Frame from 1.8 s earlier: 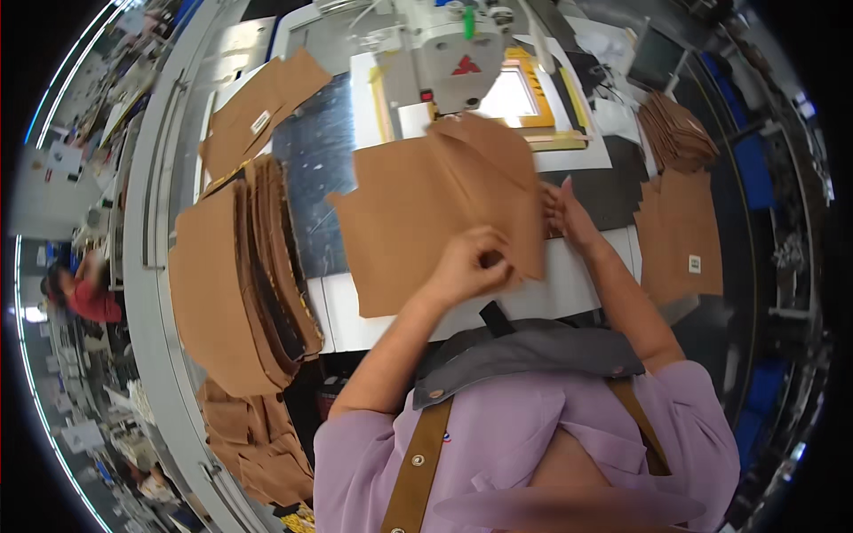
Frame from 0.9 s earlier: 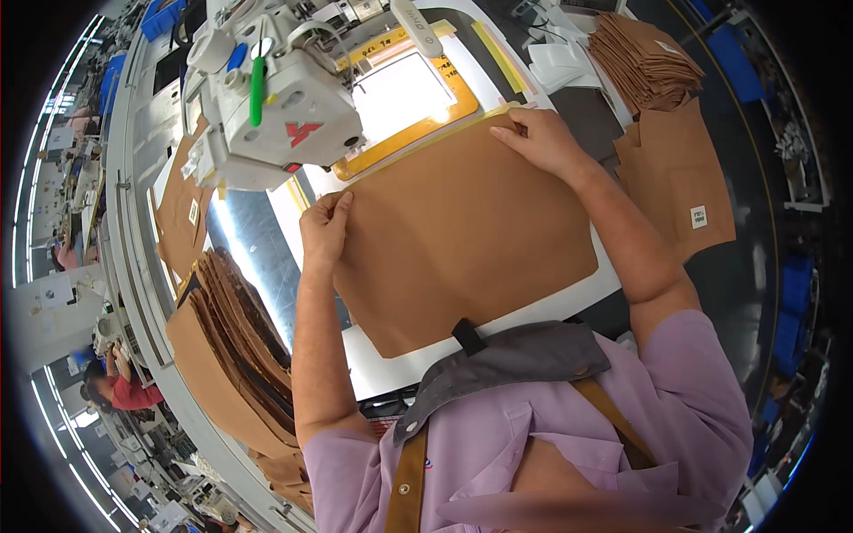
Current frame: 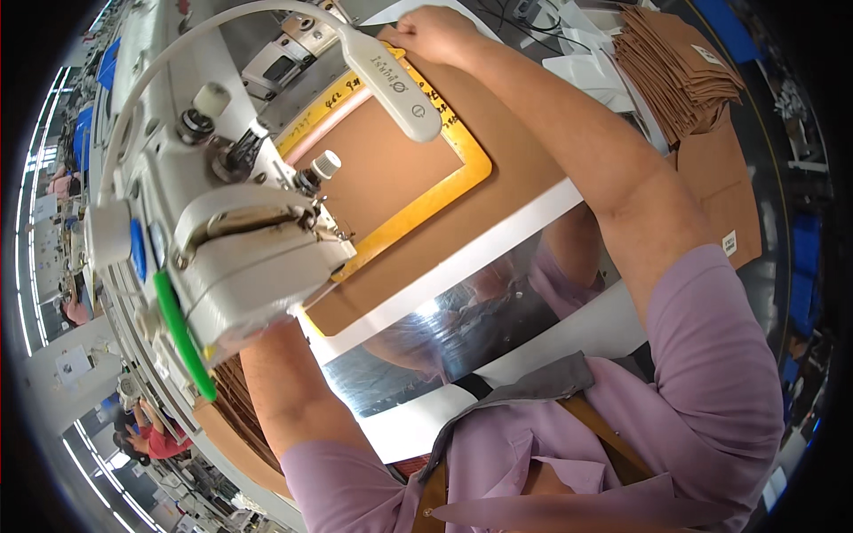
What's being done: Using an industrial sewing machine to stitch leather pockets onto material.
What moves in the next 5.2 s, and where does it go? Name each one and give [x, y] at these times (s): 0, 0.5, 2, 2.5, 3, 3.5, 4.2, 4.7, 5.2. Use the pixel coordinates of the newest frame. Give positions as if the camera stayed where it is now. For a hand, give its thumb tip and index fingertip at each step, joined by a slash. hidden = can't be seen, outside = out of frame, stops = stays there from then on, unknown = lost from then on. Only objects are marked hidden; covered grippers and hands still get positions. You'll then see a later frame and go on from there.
large brown leather panel: [407, 180] [387, 168] [379, 168] [381, 164] [377, 164] [375, 163] [377, 171] [390, 164] [390, 164]
left hand: [267, 252]/[258, 246] [276, 270]/[263, 261] [378, 300]/[317, 282] [375, 300]/[328, 274] [364, 305]/[319, 281] [354, 303]/[311, 282] [350, 307]/[305, 292] [338, 309]/[299, 297] [330, 312]/[297, 301]
right hand: [383, 42]/[403, 43] [418, 34]/[423, 23] [527, 178]/[518, 134] [523, 178]/[515, 132] [511, 182]/[508, 131] [511, 179]/[506, 130] [515, 180]/[510, 131] [508, 185]/[510, 136] [656, 57]/[664, 47]

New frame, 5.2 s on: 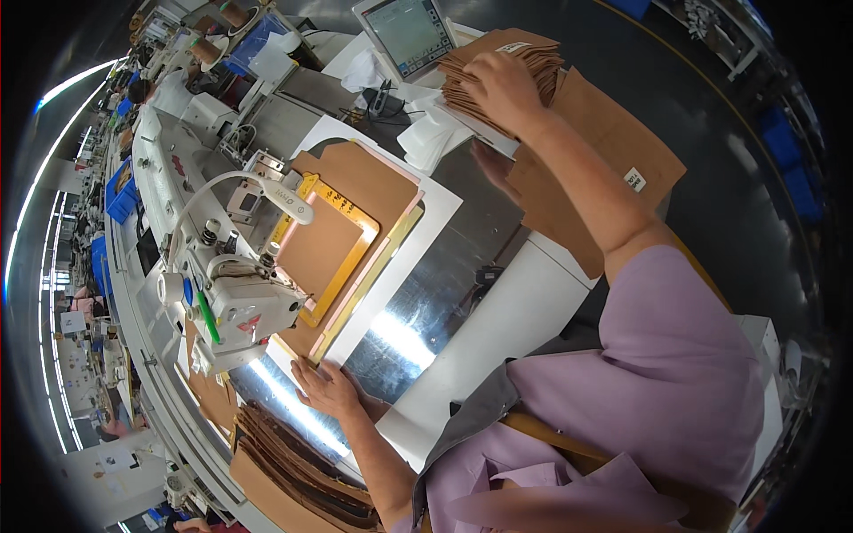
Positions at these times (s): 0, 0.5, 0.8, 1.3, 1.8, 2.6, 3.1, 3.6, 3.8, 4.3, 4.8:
brown leather pocket with white label: [509, 49] [489, 63] [392, 239] [409, 300] [342, 259] [332, 264] [331, 264] [332, 254] [332, 252] [322, 247] [326, 244]
left hand: [323, 362]/[299, 359] [333, 362]/[318, 354] [363, 304]/[375, 287] [378, 317]/[375, 304] [308, 347]/[306, 340] [301, 280]/[288, 266] [299, 278]/[283, 262] [298, 286]/[283, 271] [293, 291]/[278, 275] [289, 290]/[274, 277] [298, 282]/[282, 269]
right hand: [464, 85]/[469, 73] [494, 44]/[497, 34] [424, 298]/[414, 286] [364, 285]/[362, 277] [294, 251]/[293, 245] [281, 245]/[277, 242] [278, 247]/[275, 242] [311, 210]/[316, 204] [314, 198]/[318, 190] [335, 299]/[327, 298] [325, 296]/[322, 293]

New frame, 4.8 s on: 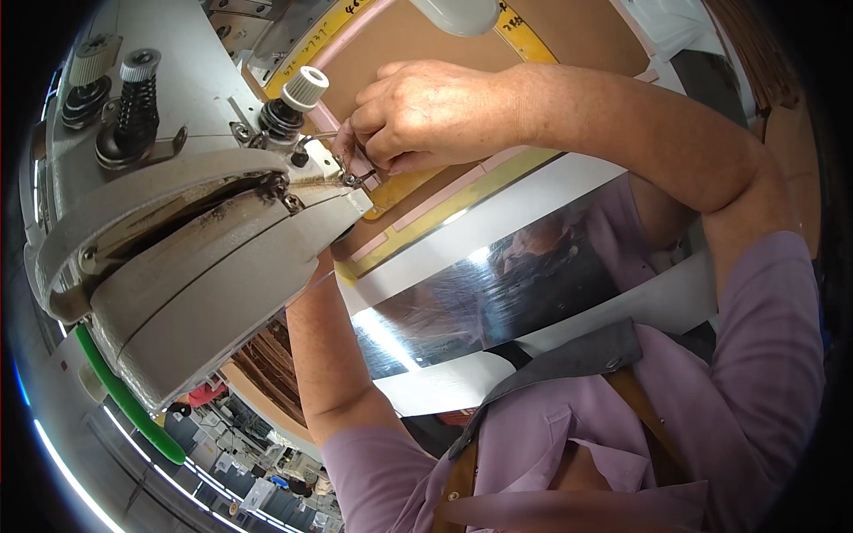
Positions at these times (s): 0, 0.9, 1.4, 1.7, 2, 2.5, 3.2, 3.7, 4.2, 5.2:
brown leather pocket with white label: [413, 73] [410, 81] [406, 82] [410, 82] [412, 82] [413, 83] [414, 81] [409, 104] stops
left hand: [335, 124]/[311, 101] [318, 92]/[310, 86] [317, 86]/[314, 77] [316, 89]/[311, 82] [313, 84]/[306, 79] [317, 88]/[311, 80] [332, 116]/[323, 85] [342, 129]/[323, 90] [327, 107]/[303, 80] [358, 130]/[339, 114]
right hand: [394, 172]/[389, 165] [399, 171]/[394, 156] [399, 168]/[397, 152] [399, 171]/[397, 153] [396, 165]/[385, 147] [393, 172]/[378, 167] [403, 171]/[392, 165] [348, 111]/[334, 86] [330, 55]/[316, 45] [361, 112]/[346, 77]

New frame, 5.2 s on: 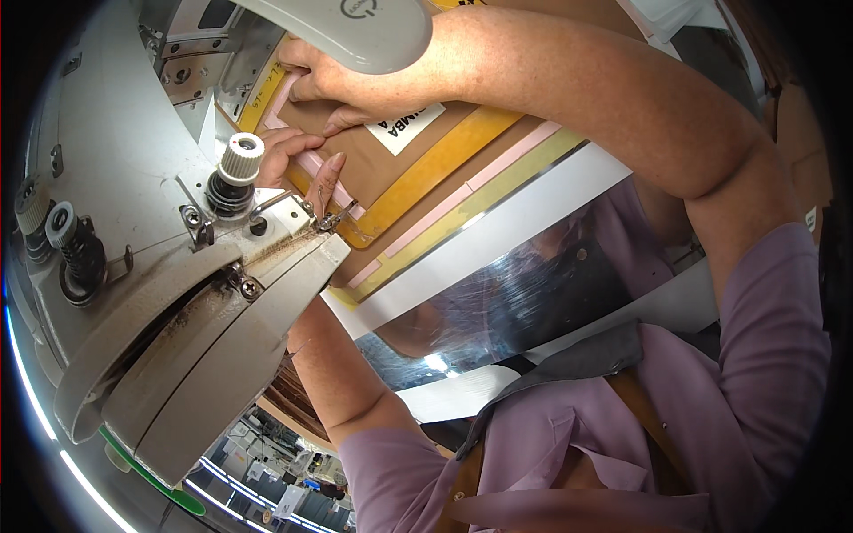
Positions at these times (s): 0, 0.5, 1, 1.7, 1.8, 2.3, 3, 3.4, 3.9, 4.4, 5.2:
large brown leather panel: [460, 173] [460, 173] [460, 173] [460, 173] [460, 173] [460, 173] [460, 173] [460, 173] [460, 173] [460, 173] [442, 174]
brown leather pocket with white label: [386, 117] [387, 120] [384, 127] [377, 104] [378, 100] [386, 92] [380, 96] [386, 95] [382, 94] [386, 88] [412, 117]
left hand: [340, 153]/[318, 140] [325, 143]/[303, 132] [305, 147]/[284, 127] [440, 230]/[375, 194] [441, 221]/[376, 187] [440, 213]/[379, 180] [460, 201]/[391, 178] [478, 198]/[399, 174] [477, 196]/[400, 171] [476, 192]/[394, 169] [495, 234]/[416, 204]
right hand: [339, 135]/[319, 99] [319, 136]/[301, 110] [325, 142]/[295, 119] [357, 169]/[299, 118] [359, 163]/[298, 119] [356, 149]/[296, 112] [355, 154]/[296, 111] [354, 156]/[293, 116] [353, 152]/[294, 111] [350, 149]/[296, 109] [362, 156]/[326, 129]

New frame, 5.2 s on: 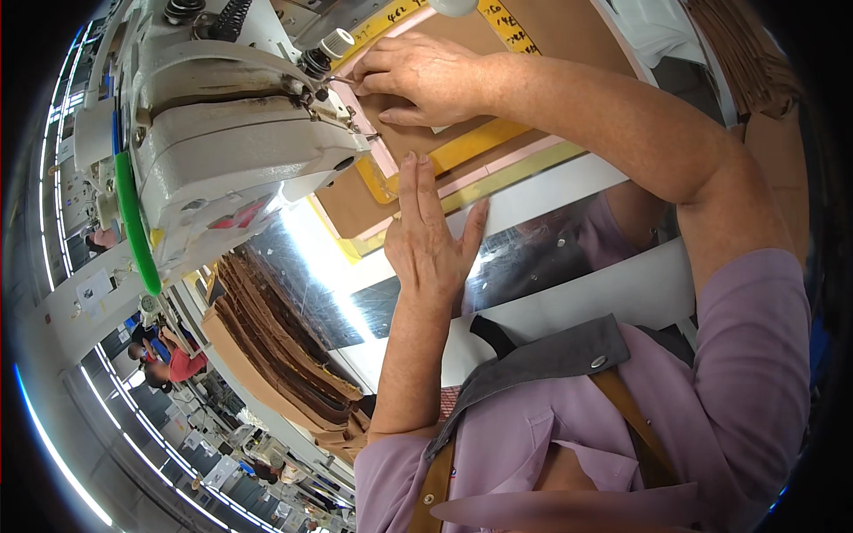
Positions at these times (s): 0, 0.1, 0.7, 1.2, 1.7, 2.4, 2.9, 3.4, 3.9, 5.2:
large brown leather panel: [453, 131] [462, 137] [483, 155] [487, 164] [479, 166] [482, 141] [483, 141] [474, 141] [466, 146] [465, 147]
brown leather pocket with white label: [437, 93] [445, 100] [461, 128] [469, 149] [467, 153] [471, 147] [471, 147] [471, 147] [468, 153] [461, 153]
left hand: [482, 201]/[423, 160] [485, 211]/[427, 169] [502, 252]/[445, 212] [496, 271]/[459, 238] [451, 190]/[420, 148] [458, 193]/[414, 137] [445, 187]/[398, 140] [456, 187]/[421, 142] [465, 176]/[424, 132] [447, 180]/[416, 140]
right hand: [387, 116]/[364, 88] [392, 118]/[369, 94] [415, 153]/[392, 121] [424, 179]/[399, 142] [446, 168]/[407, 137] [510, 146]/[507, 88] [506, 142]/[509, 77] [503, 146]/[494, 85] [469, 166]/[445, 109] [459, 158]/[437, 111]

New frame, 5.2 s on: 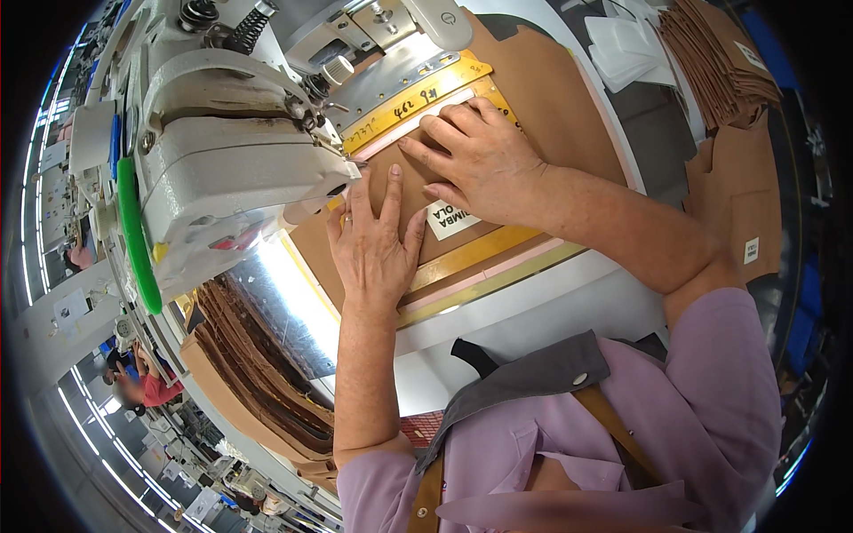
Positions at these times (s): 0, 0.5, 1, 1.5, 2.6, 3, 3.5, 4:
large brown leather panel: [440, 180] [429, 180] [418, 181] [402, 183] [368, 203] [359, 210] [355, 216] [354, 216]
brown leather pocket with white label: [435, 184] [421, 187] [403, 193] [379, 200] [345, 228] [339, 236] stops
left hand: [422, 211]/[391, 171] [401, 213]/[373, 172] [410, 213]/[358, 167] [407, 204]/[356, 165] [369, 197]/[364, 160] [362, 204]/[359, 170] [378, 226]/[367, 196] [394, 233]/[374, 194]
right hand: [433, 189]/[412, 143] [437, 182]/[419, 135] [457, 178]/[443, 127] [445, 192]/[426, 135] [439, 258]/[432, 243] [435, 275]/[434, 270] [442, 271]/[425, 264] [439, 279]/[423, 266]

